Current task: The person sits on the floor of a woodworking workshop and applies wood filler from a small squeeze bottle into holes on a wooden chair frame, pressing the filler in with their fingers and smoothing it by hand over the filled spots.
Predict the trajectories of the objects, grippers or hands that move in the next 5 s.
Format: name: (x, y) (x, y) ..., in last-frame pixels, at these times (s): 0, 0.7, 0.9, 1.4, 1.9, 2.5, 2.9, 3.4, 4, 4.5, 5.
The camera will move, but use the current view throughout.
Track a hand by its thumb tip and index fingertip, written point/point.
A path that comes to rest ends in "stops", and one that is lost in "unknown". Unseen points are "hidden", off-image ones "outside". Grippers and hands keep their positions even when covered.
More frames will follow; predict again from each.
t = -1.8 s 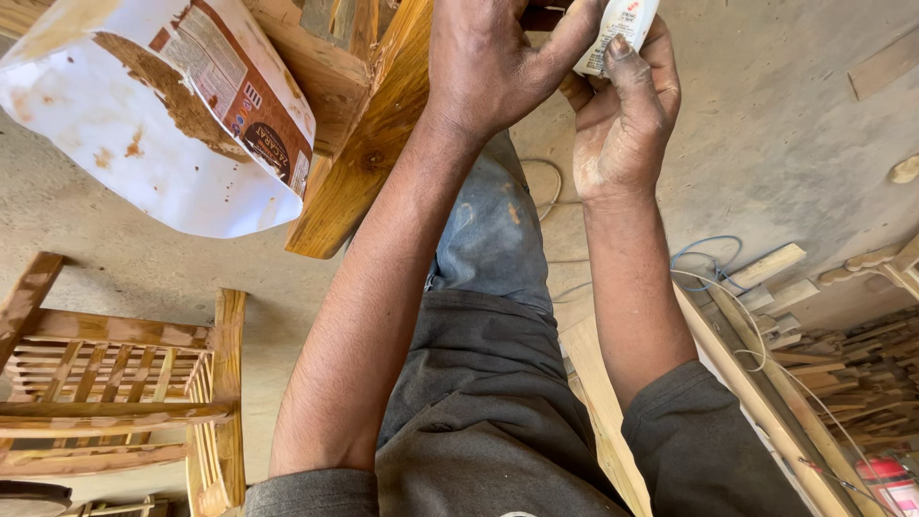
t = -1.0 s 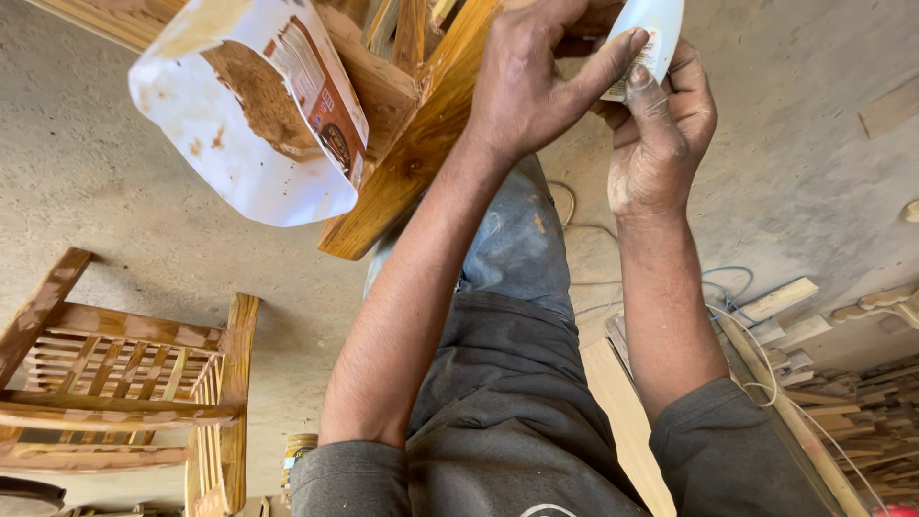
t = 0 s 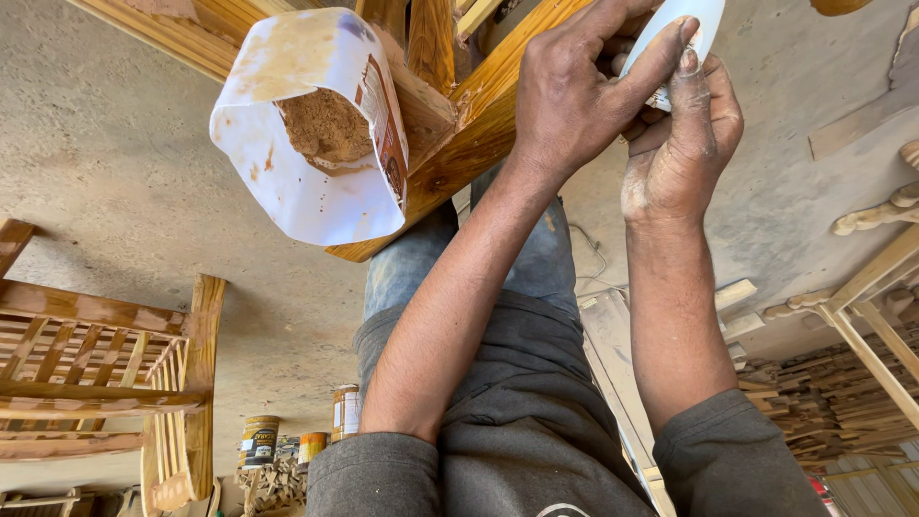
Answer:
small white squeeze bottle: (678, 37) (681, 42) (682, 43) (675, 56) (492, 249) (251, 300) (246, 270) (272, 196) stops
left hand: (684, 38)/(665, 2) (689, 42)/outside (692, 45)/outside (680, 77)/(668, 10) (494, 272)/(463, 234) (263, 323)/(227, 313) (261, 293)/(225, 279) (278, 213)/(235, 178) (286, 221)/(242, 184) stops
right hand: (698, 66)/(670, 52) (702, 68)/(676, 56) (704, 67)/(680, 52) (687, 99)/(675, 66) (598, 206)/(609, 172) (320, 63)/(309, 28) (314, 127)/(304, 133) (577, 72)/(580, 55) (560, 35)/outside (624, 30)/outside (605, 1)/outside

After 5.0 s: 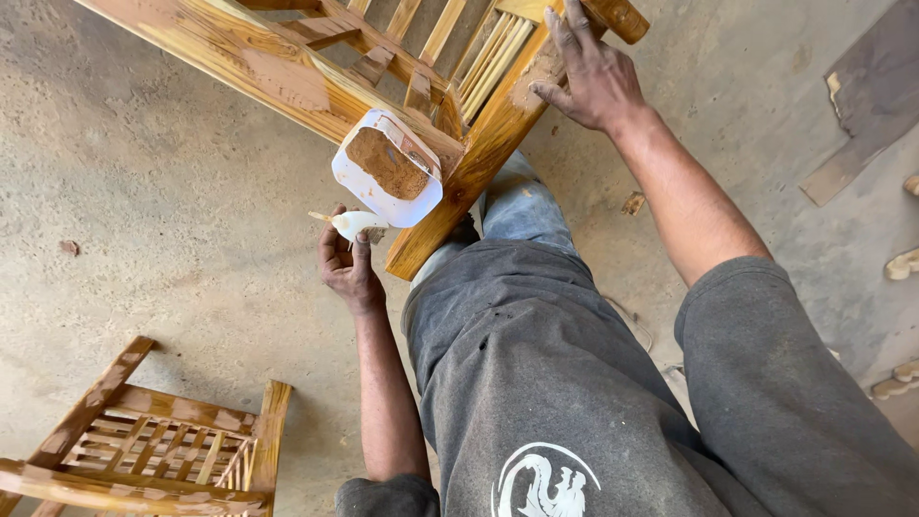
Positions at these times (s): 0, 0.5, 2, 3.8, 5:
left hand: (361, 233)/(337, 217) (361, 230)/(337, 213) (361, 227)/(340, 211) (355, 225)/(335, 207) (365, 212)/(341, 196)
right hand: (540, 91)/(558, 9) (582, 77)/(605, 50) (557, 103)/(575, 20) (535, 58)/(581, 29) (388, 177)/(391, 171)

